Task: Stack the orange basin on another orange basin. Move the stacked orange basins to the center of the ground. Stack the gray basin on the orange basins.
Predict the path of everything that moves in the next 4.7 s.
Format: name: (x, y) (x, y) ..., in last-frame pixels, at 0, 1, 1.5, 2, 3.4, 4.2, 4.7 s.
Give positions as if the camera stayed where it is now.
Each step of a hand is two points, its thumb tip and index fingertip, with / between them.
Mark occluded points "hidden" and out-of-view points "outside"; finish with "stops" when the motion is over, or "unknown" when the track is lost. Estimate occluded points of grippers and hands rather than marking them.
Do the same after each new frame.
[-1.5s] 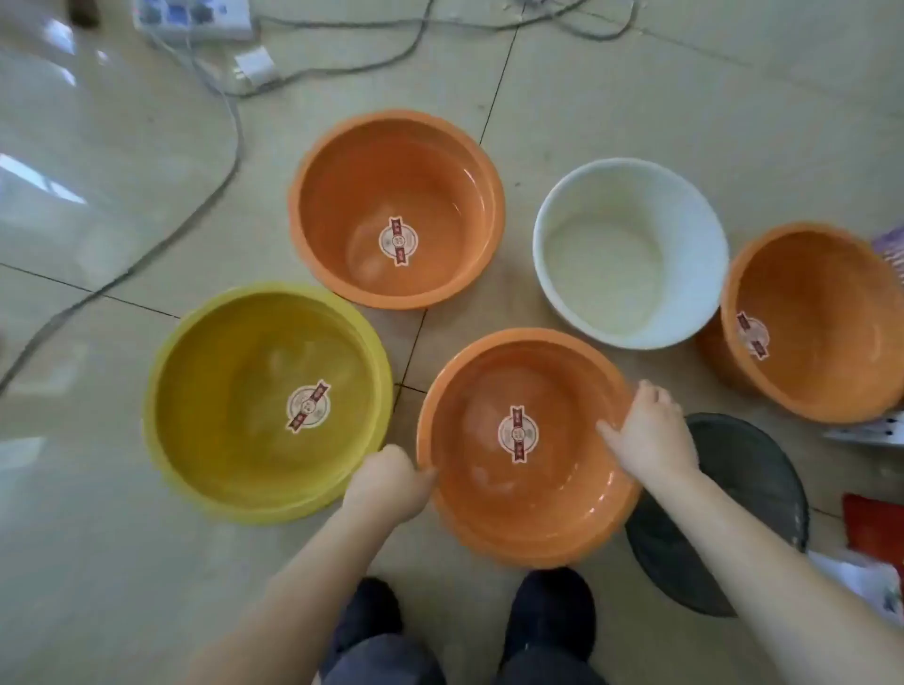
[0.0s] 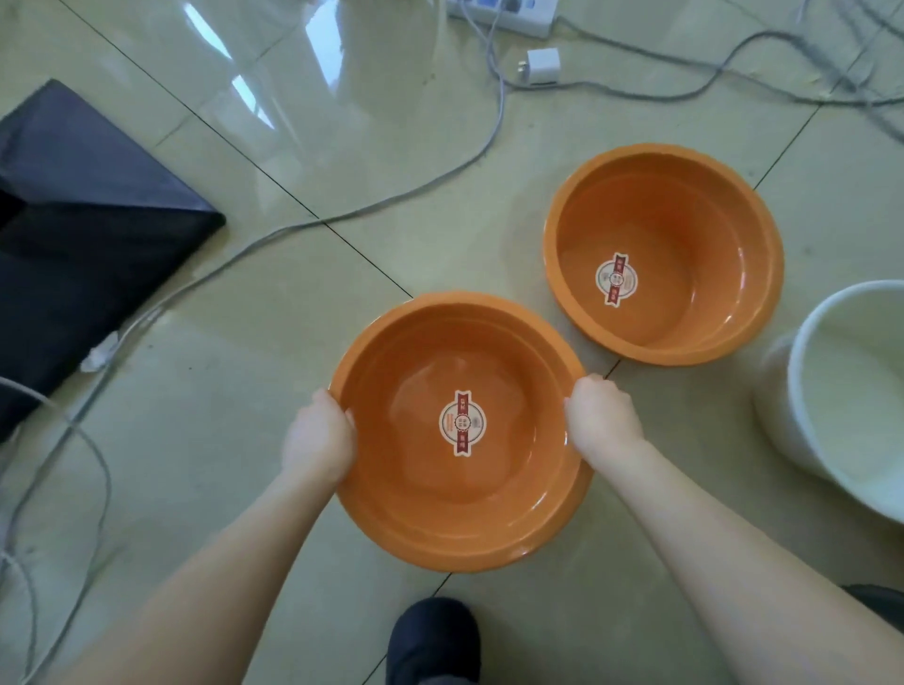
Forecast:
orange plastic basin: (460, 431) (431, 455) (431, 455) hidden hidden hidden hidden
orange plastic basin: (662, 254) (647, 274) (610, 270) (458, 437) (566, 462) (566, 462) hidden
orange plastic basin: outside outside outside outside outside outside (804, 501)
left hand: (343, 402)/(327, 409) (568, 236)/(544, 225) (443, 203)/(416, 196) (334, 443)/(299, 403) outside outside (759, 418)/(749, 412)
right hand: (586, 396)/(589, 396) (752, 278)/(780, 282) (835, 233)/(873, 235) (584, 413)/(597, 407) outside outside outside

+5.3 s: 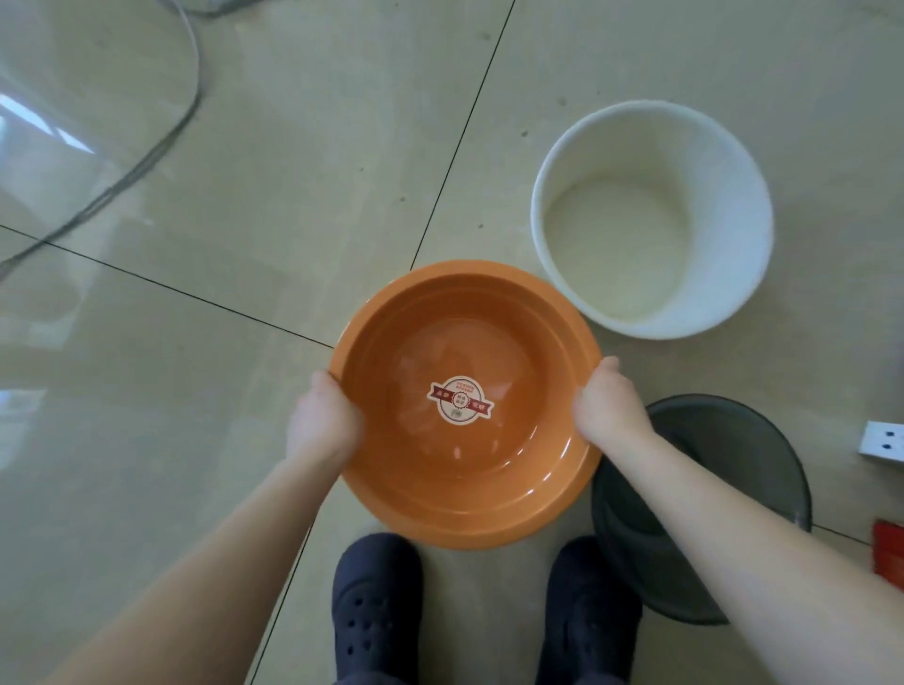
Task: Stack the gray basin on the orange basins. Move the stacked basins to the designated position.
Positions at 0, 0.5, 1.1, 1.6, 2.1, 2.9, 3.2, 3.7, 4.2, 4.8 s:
orange plastic basin: (465, 403) (467, 396) (766, 176) (651, 240) (679, 213) (679, 213) (679, 213) (679, 213) (679, 213) (672, 244)
translucent gray basin: (701, 508) (701, 508) (701, 508) (701, 508) (701, 508) (801, 517) (897, 312) (727, 196) (667, 218) (654, 252)
left hand: (339, 402)/(326, 388) (348, 383)/(328, 368) (624, 86)/(607, 84) (546, 191)/(544, 192) (677, 437)/(575, 380) (674, 479)/(666, 473) (750, 241)/(693, 234) (610, 149)/(564, 98) (588, 209)/(544, 128) (580, 206)/(557, 179)
right hand: (586, 390)/(602, 376) (578, 366)/(594, 370) outside (747, 260)/(756, 270) (833, 478)/(882, 485) (877, 586)/(890, 618) outside (850, 229)/(865, 252) (735, 248)/(824, 238) (746, 275)/(763, 297)

